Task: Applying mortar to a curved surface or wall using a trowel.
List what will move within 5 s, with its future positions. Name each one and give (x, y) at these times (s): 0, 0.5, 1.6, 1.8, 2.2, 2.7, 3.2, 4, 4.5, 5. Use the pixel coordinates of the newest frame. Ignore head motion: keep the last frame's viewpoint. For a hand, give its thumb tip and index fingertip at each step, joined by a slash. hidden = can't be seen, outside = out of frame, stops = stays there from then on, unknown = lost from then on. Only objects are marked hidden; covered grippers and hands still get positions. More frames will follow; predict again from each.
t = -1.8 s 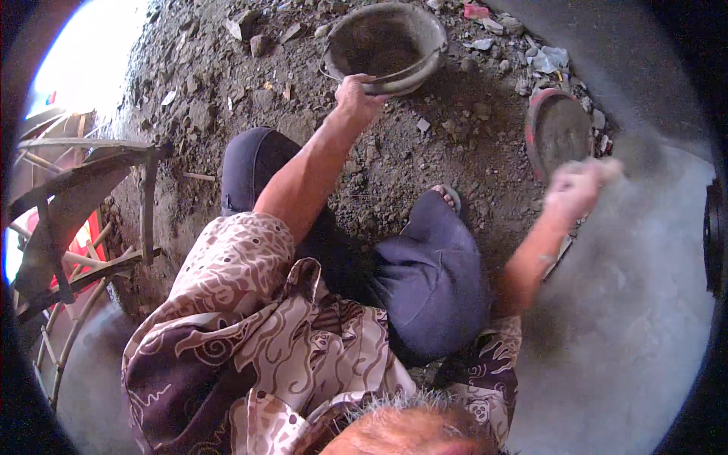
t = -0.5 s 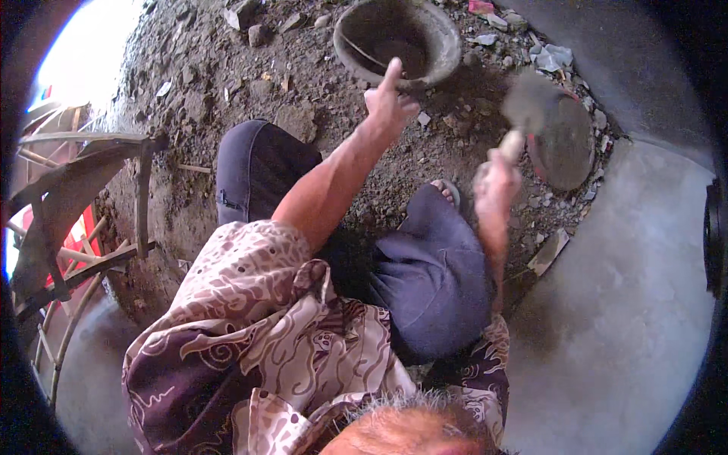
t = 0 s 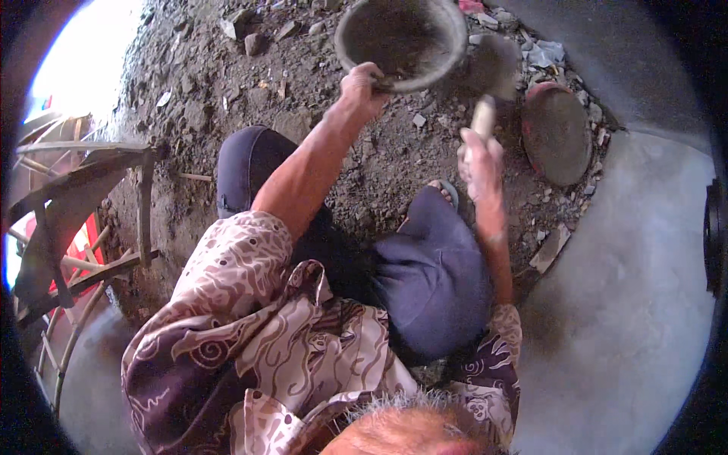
mortar-coated bucket: (400, 40) (390, 49) (409, 41) (400, 50) (387, 47) (382, 52) (389, 46) (390, 42) (402, 51) (412, 52)
trowel with pale wooden handle: (489, 91) (517, 124) (571, 154) (525, 122) (548, 128) (526, 108) (509, 130) (569, 150) (545, 145) (494, 59)
left hand: (377, 67)/(376, 68) (360, 56)/(358, 63) (381, 69)/(381, 74) (371, 67)/(373, 70) (379, 70)/(384, 79) (363, 82)/(360, 86) (358, 57)/(357, 70) (374, 69)/(376, 72) (371, 59)/(372, 62) (386, 72)/(366, 56)
right hand: (523, 128)/(517, 141) (481, 145)/(478, 160) (549, 133)/(539, 145) (494, 142)/(490, 154) (521, 150)/(519, 155) (507, 130)/(502, 140) (481, 156)/(476, 167) (524, 128)/(520, 140) (511, 175)/(507, 178) (498, 73)/(488, 88)

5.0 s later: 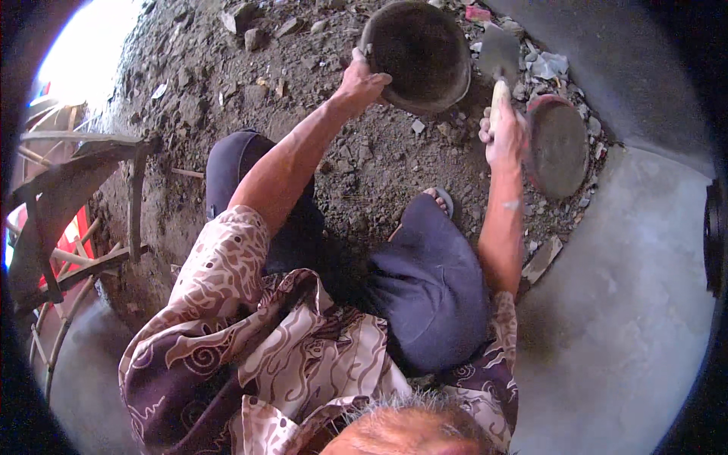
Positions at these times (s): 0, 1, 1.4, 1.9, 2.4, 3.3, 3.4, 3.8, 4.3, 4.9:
mortar-coated bucket: (416, 57) (436, 72) (431, 72) (413, 63) (414, 61) (408, 76) (408, 76) (421, 79) (436, 72) (424, 70)
trowel with pale wooden handle: (500, 71) (518, 97) (480, 100) (461, 59) (450, 62) (432, 67) (426, 79) (442, 85) (414, 95) (572, 160)
left hand: (389, 77)/(368, 59) (442, 18)/(430, 14) (442, 26)/(434, 18) (410, 5)/(404, 5) (431, 12)/(423, 7) (425, 17)/(419, 12) (426, 18)/(420, 12) (434, 26)/(424, 23) (432, 32)/(420, 24) (422, 20)/(415, 17)
right hand: (504, 86)/(491, 99) (536, 133)/(529, 108) (486, 113)/(480, 96) (468, 94)/(463, 77) (416, 86)/(423, 77) (446, 92)/(448, 79) (436, 104)/(435, 92) (443, 108)/(443, 89) (412, 117)/(408, 114) (547, 196)/(548, 190)

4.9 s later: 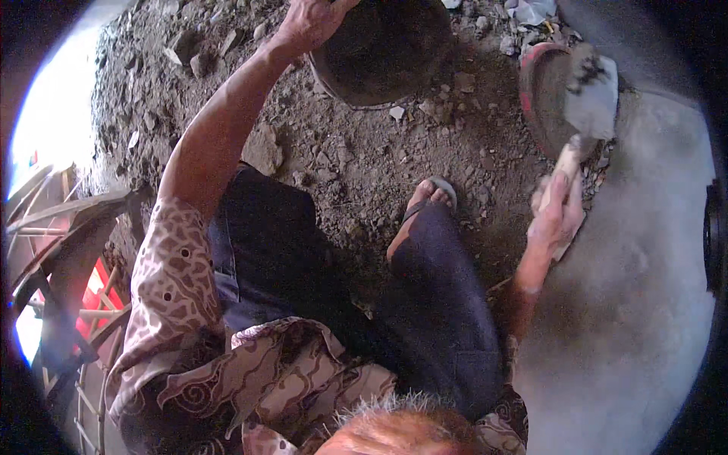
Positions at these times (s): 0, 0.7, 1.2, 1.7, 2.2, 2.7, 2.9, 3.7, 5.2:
mortar-coated bucket: (380, 48) (380, 63) (388, 67) (345, 41) (343, 38) (373, 56) (370, 54) (367, 65) (387, 79)
trowel with pale wooden handle: (586, 123) (424, 62) (374, 92) (596, 140) (529, 91) (410, 34) (440, 42) (380, 59) (404, 106)
left hand: outside (367, 2)/outside (349, 3)/(336, 6) (274, 17)/(259, 3) (267, 16)/(273, 7) outside outside (393, 3)/outside outside
right hand: (562, 173)/(562, 162) (418, 85)/(430, 82) (396, 98)/(377, 118) (563, 157)/(586, 162) (518, 163)/(540, 141) (470, 81)/(448, 58) (467, 63)/(445, 42) (423, 97)/(400, 71) (423, 135)/(412, 116)

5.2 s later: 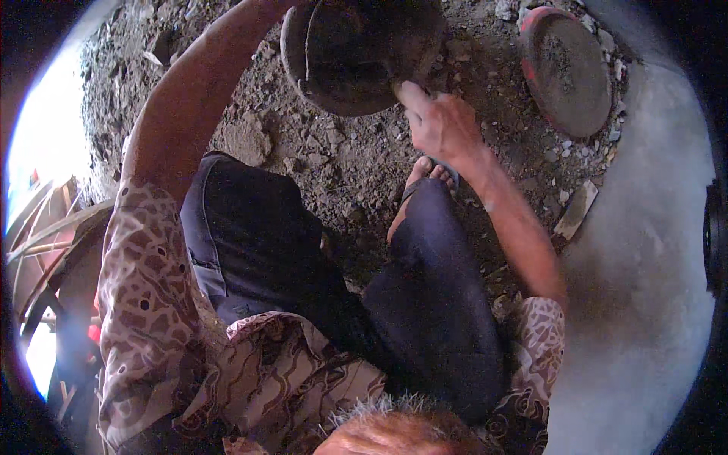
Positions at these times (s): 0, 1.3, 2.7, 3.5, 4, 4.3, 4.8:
mortar-coated bucket: (362, 51) (363, 53) (380, 6) (352, 8) stops
trowel with pale wooden handle: (392, 80) (398, 52) hidden (383, 29) (391, 28) stops
left hand: outside outside outside outside outside (381, 15)/outside (493, 126)/(471, 127)
right hand: (416, 110)/(402, 90) (431, 85)/(420, 59) (604, 168)/(627, 177) (445, 100)/(443, 97) (527, 283)/(531, 284) (527, 279)/(532, 282) (499, 136)/(491, 120)

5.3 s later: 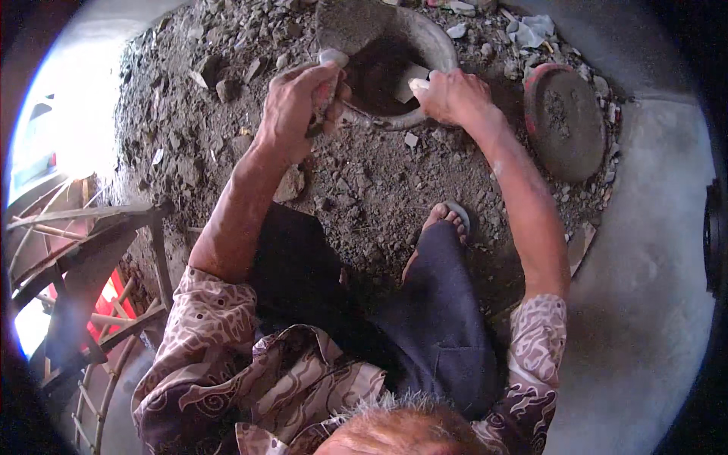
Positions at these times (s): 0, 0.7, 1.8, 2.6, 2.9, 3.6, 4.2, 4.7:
trowel with pale wooden handle: (413, 83) (620, 162) (547, 151) (551, 178) (551, 168) (586, 174) (544, 167) (547, 167)
triangular metal scraper: (345, 36) (482, 81) (557, 121) (558, 145) (561, 140) (565, 144) (559, 130) (557, 138)
left hand: (329, 65)/(344, 76) (459, 110)/(459, 105) (542, 136)/(536, 134) (541, 166)/(532, 168) (543, 157)/(533, 165) (542, 153)/(540, 153) (536, 148)/(535, 150) (540, 154)/(534, 161)
right hand: (424, 90)/(438, 84) (559, 193)/(573, 193) (543, 183)/(557, 186) (532, 210)/(543, 218) (529, 197)/(544, 200) (557, 188)/(568, 195) (540, 198)/(548, 201) (534, 198)/(544, 208)

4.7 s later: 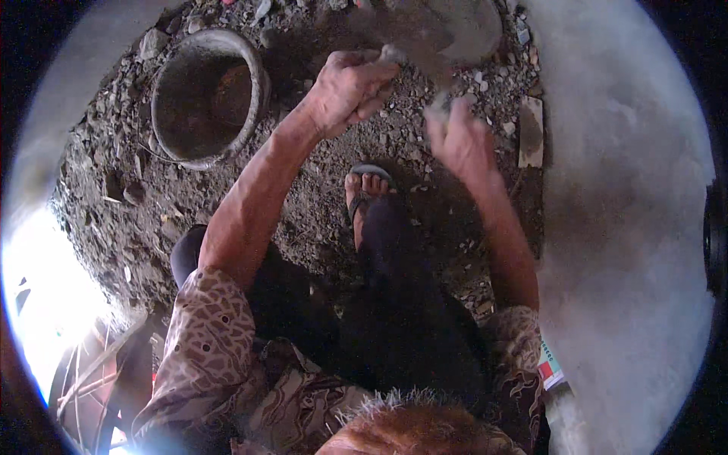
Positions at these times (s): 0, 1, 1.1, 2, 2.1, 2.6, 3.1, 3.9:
trowel with pale wooden handle: (432, 68) (421, 75) (434, 68) (434, 62) (492, 50) (458, 186) (457, 144) (527, 73)
triangular metal scraper: (404, 34) (401, 33) (405, 38) (402, 40) (417, 47) (410, 118) (419, 86) (434, 61)
left hand: (393, 65)/(395, 76) (396, 74)/(388, 83) (396, 75)/(388, 84) (396, 78)/(389, 82) (399, 85)/(393, 83) (389, 148)/(391, 137) (408, 106)/(396, 120) (408, 86)/(400, 95)
right hand: (434, 112)/(456, 114) (423, 117)/(444, 116) (423, 115)/(445, 111) (444, 101)/(462, 96) (471, 95)/(486, 95) (452, 228)/(463, 215) (452, 195)/(465, 176) (496, 119)/(514, 110)

